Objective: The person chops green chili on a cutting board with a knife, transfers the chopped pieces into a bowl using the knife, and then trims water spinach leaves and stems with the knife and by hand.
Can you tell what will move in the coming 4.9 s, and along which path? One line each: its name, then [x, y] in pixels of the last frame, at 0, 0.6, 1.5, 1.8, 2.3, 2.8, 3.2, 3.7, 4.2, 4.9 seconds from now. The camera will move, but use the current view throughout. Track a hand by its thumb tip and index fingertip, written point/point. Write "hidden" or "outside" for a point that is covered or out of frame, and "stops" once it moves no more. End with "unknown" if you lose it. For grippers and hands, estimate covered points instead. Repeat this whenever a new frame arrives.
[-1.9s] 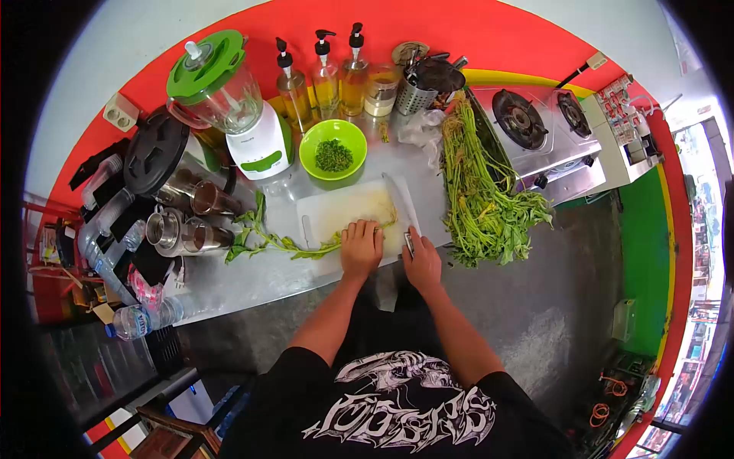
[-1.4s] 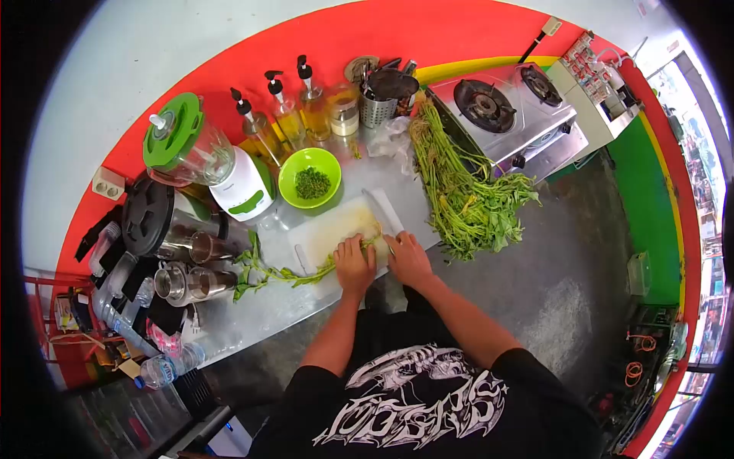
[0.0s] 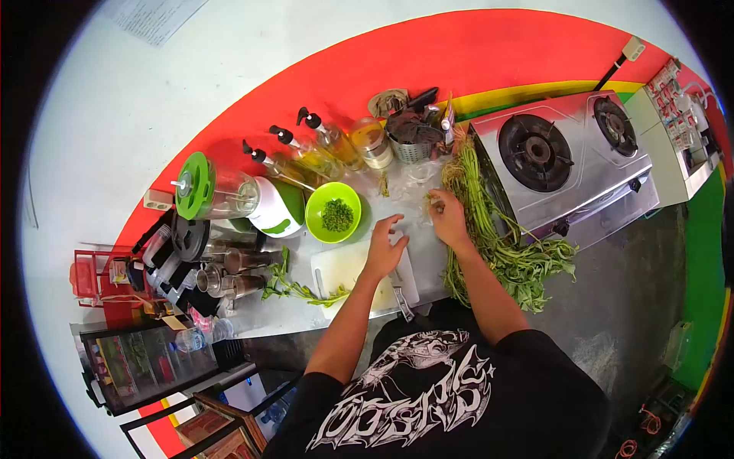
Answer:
kitchen knife: [398, 293] [398, 293] [398, 293] [398, 293] [371, 272] [363, 297] [345, 309] [359, 309] [343, 311] [297, 319]
leafy water spinach stalk: [307, 296] [307, 296] [307, 296] [307, 296] [302, 301] [300, 316] [299, 318] [306, 321] [305, 329] [315, 329]
water spinach root end: [432, 204] [432, 199] [385, 192] stops
left hand: [405, 240]/[402, 216] [417, 219]/[412, 204] [388, 239]/[382, 224] [359, 276]/[357, 267] [347, 305]/[343, 293] [338, 306]/[340, 304] [341, 309]/[342, 306] [347, 313]/[346, 310] [335, 311]/[335, 306] [322, 320]/[327, 316]
right hand: [431, 205]/[431, 192] [434, 197]/[434, 190] [388, 200]/[387, 186] [393, 248]/[389, 235] [391, 301]/[394, 283] [386, 321]/[393, 306] [373, 324]/[377, 308] [381, 322]/[387, 306] [368, 323]/[374, 314] [326, 330]/[328, 307]

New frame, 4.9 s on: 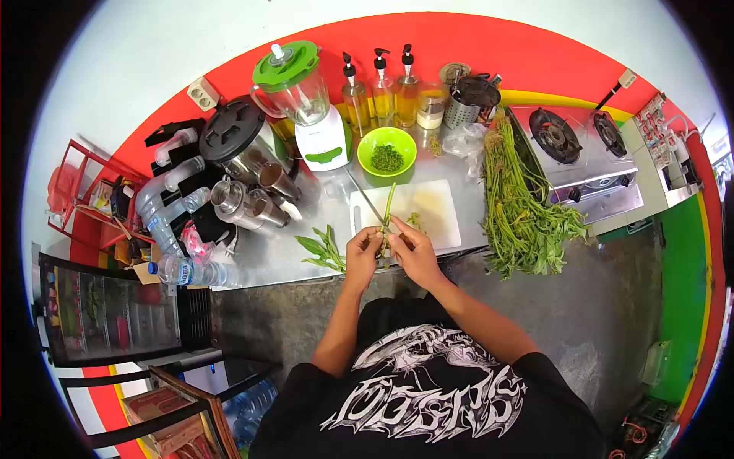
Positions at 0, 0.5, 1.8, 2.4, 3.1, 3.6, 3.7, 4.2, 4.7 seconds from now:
kitchen knife: [373, 208] [372, 204] [424, 204] [424, 199] [391, 189] [360, 227] [359, 228] [369, 225] [381, 224]
leafy water spinach stalk: [369, 246] [373, 240] [351, 241] [341, 227] [362, 201] [370, 196] [372, 189] [388, 210] [396, 207]
left hand: [381, 233]/[386, 231] [383, 231]/[389, 229] [363, 231]/[365, 228] [349, 215]/[360, 218] [382, 228]/[372, 214] [385, 243]/[377, 223] [385, 246]/[376, 224] [391, 246]/[380, 224] [399, 247]/[387, 221]
right hand: [389, 239]/[391, 218] [391, 232]/[393, 210] [429, 202]/[425, 202] [434, 203]/[428, 213] [415, 211]/[402, 220] [388, 250]/[388, 232] [388, 251]/[387, 232] [392, 250]/[389, 230] [402, 251]/[396, 233]

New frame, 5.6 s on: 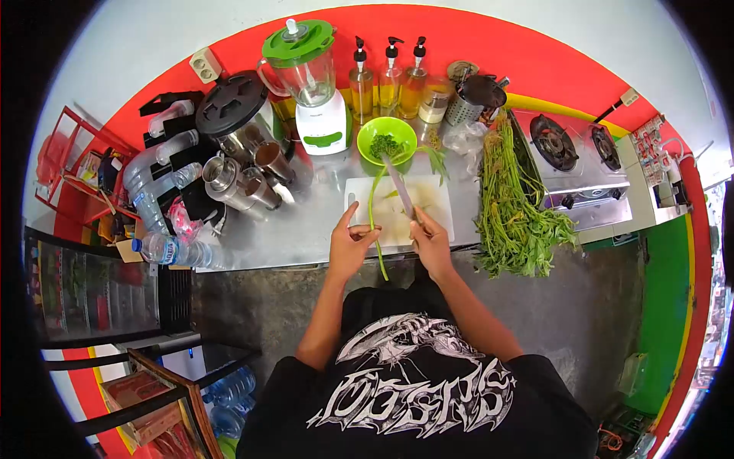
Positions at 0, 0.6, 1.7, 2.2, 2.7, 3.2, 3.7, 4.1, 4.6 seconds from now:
kitchen knife: [403, 193] [408, 218] [386, 238] [401, 202] [418, 228] [391, 215] [386, 210] [387, 209] [380, 200]
leafy water spinach stalk: [372, 201] [365, 191] [366, 196] [377, 207] [374, 207] [381, 213] [381, 212] [380, 209] [376, 199]
left hand: [377, 232]/[358, 204] [378, 230]/[376, 215] [380, 239]/[380, 226] [382, 244]/[382, 230] [367, 235]/[374, 228] [379, 237]/[381, 231] [381, 238]/[386, 231] [381, 230]/[385, 219] [380, 222]/[380, 220]
right hand: [408, 225]/[409, 207] [418, 229]/[410, 227] [386, 230]/[381, 217] [408, 222]/[407, 210] [419, 225]/[412, 226] [399, 219]/[392, 225] [395, 219]/[385, 219] [397, 220]/[386, 221] [387, 224]/[383, 223]

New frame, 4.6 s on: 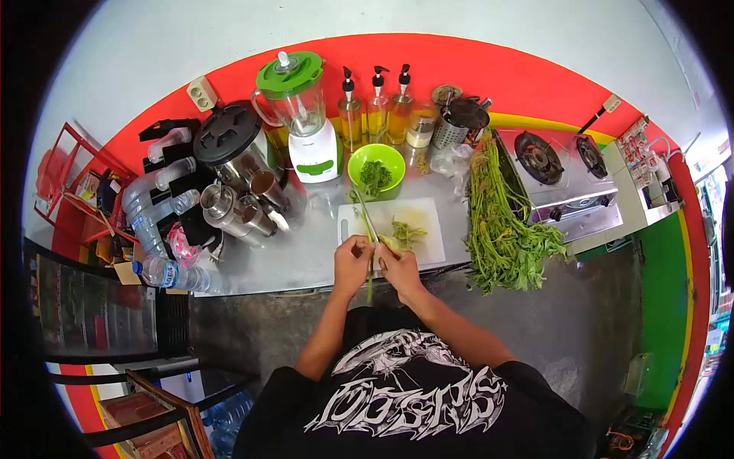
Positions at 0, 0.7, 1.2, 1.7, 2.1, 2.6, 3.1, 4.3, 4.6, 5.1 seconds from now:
kitchen knife: [370, 225] [403, 239] [368, 227] [364, 230] [361, 226] [370, 223] [418, 208] [405, 234] [401, 226] [406, 217]
leafy water spinach stalk: [367, 224] [357, 226] [380, 207] [376, 220] [374, 215] [389, 209] [351, 235] [381, 211] [390, 208] [399, 211]
left hand: [372, 246]/[372, 244] [356, 234]/[364, 236] [377, 245]/[377, 246] [373, 254]/[368, 253] [371, 254]/[368, 251] [379, 249]/[376, 247] [350, 251]/[350, 246] [380, 221]/[380, 208] [394, 224]/[390, 212] [406, 226]/[404, 214]
right hand: [378, 247]/[374, 247] [407, 242]/[400, 247] [386, 250]/[389, 225] [380, 255]/[384, 231] [378, 254]/[381, 229] [391, 247]/[392, 228] [420, 231]/[424, 217] [411, 239]/[405, 224] [406, 235]/[401, 215] [416, 237]/[409, 216]

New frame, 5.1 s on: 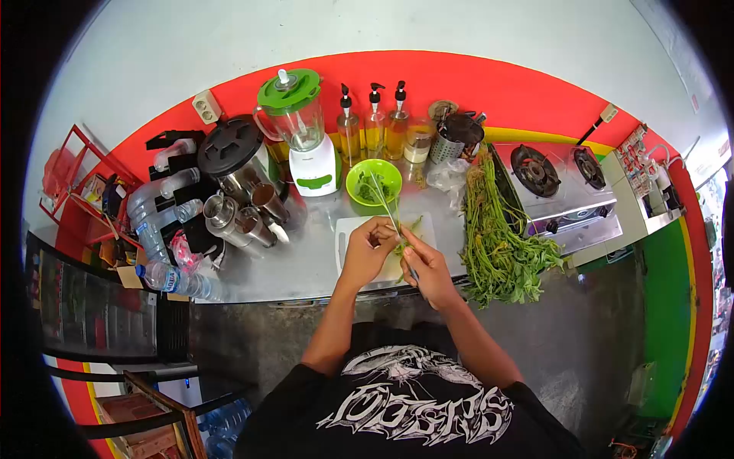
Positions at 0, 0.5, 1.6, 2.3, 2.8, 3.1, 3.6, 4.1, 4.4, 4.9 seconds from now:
kitchen knife: [397, 229] [388, 224] [402, 242] [418, 225] [385, 224] [371, 225] [368, 218] [372, 212] [377, 206] [405, 249]
leafy water spinach stalk: [391, 224] [384, 226] [355, 231] [375, 216] [394, 215] [384, 214] [381, 210] [384, 207] [377, 225] [338, 224]
left hand: [397, 239]/[396, 227] [394, 243]/[393, 229] [361, 237]/[358, 224] [374, 222]/[383, 211] [388, 229]/[390, 225] [380, 232]/[381, 226] [380, 230]/[379, 225] [385, 228]/[384, 222] [374, 226]/[377, 219] [334, 221]/[342, 215]
right hand: [406, 249]/[400, 229] [397, 255]/[397, 230] [404, 256]/[408, 246] [429, 252]/[423, 245] [403, 257]/[403, 227] [389, 258]/[387, 226] [385, 254]/[384, 221] [389, 249]/[386, 222] [390, 237]/[393, 212] [409, 244]/[404, 249]

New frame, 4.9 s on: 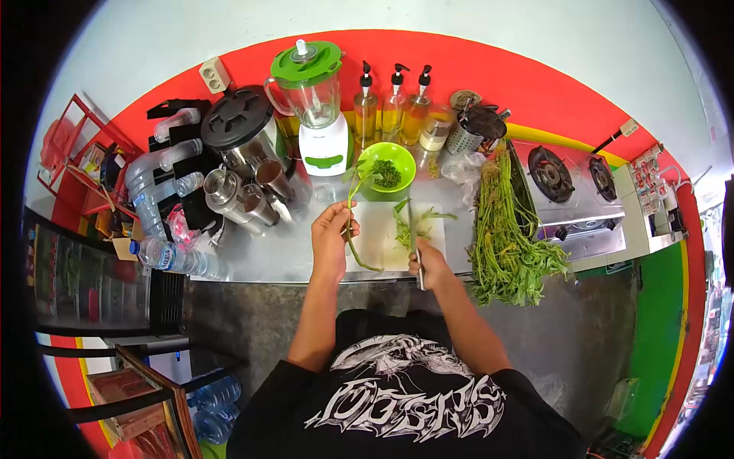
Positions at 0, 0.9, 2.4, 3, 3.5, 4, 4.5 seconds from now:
kitchen knife: [414, 241] [416, 202] [427, 191] [419, 268] [452, 224] [410, 219] [402, 216]
leafy water spinach stalk: [350, 212] [393, 201] [383, 230] [386, 216] [391, 212] [395, 214] [396, 219]
left hand: [346, 209]/[355, 203] [391, 214]/[392, 207] [404, 241]/[405, 240] [379, 221]/[381, 222] [383, 217]/[387, 216] [388, 220]/[389, 217] [391, 224]/[392, 224]
right hand: [419, 236]/[413, 241] [434, 250]/[430, 215] [428, 231]/[438, 209] [420, 253]/[417, 252] [460, 235]/[438, 232] [421, 236]/[404, 235] [413, 225]/[396, 223]

